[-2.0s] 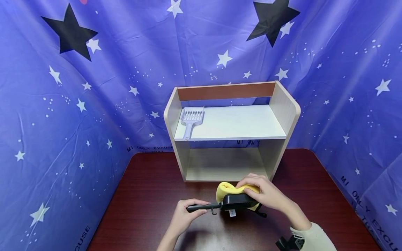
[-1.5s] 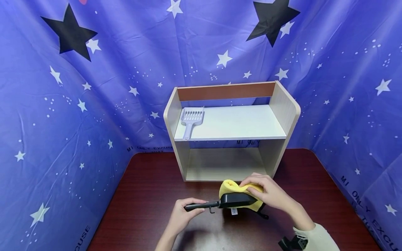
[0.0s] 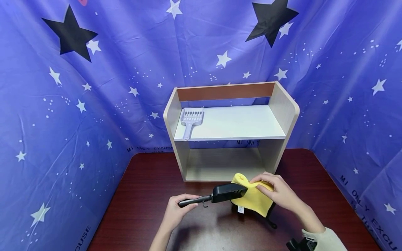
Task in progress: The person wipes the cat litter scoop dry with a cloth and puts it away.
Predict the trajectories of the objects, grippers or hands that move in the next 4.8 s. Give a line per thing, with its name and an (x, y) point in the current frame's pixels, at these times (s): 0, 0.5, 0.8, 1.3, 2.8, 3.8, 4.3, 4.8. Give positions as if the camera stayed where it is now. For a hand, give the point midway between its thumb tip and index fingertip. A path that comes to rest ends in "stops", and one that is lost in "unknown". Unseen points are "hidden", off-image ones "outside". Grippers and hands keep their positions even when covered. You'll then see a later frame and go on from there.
black cat litter scoop: (218, 195) (220, 198) (222, 199) (223, 201) (221, 198) (215, 186) (212, 179) (217, 178)
yellow cloth with black trim: (254, 196) (253, 195) (252, 192) (244, 187) (242, 188) (250, 191) (246, 190) (244, 184)
left hand: (200, 202) (203, 204) (205, 205) (206, 206) (203, 204) (197, 194) (196, 192) (205, 194)
right hand: (257, 186) (255, 184) (253, 183) (247, 183) (251, 188) (259, 178) (256, 178) (254, 173)

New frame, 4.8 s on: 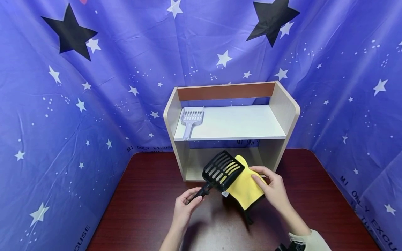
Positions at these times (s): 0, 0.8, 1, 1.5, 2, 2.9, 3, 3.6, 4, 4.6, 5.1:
yellow cloth with black trim: (244, 184) (243, 179) (242, 178) (239, 181) (234, 187) (228, 192) (228, 193) (227, 197) (229, 195) (239, 179) (239, 180)
left hand: (205, 194) (215, 200) (217, 199) (217, 196) (217, 194) (218, 194) (218, 194) (218, 195) (214, 194) (218, 201) (218, 202)
right hand: (255, 173) (251, 169) (250, 170) (244, 176) (239, 183) (231, 190) (230, 190) (229, 192) (236, 188) (245, 172) (243, 174)

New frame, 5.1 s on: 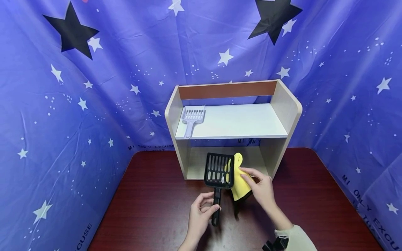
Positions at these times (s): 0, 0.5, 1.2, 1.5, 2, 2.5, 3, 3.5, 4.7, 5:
black cat litter scoop: (219, 182) (214, 178) (215, 174) (216, 171) (214, 151) (214, 133) (216, 123) stops
yellow cloth with black trim: (240, 179) (232, 191) (230, 198) (234, 198) (238, 199) (241, 200) (244, 202) (246, 203) (256, 198) (258, 197)
left hand: (220, 201) (218, 196) (218, 193) (219, 190) (216, 170) (216, 150) (217, 136) (218, 131) (210, 137) (209, 140)
right hand: (244, 173) (236, 186) (237, 192) (242, 191) (246, 193) (249, 193) (252, 195) (255, 195) (267, 190) (271, 189)

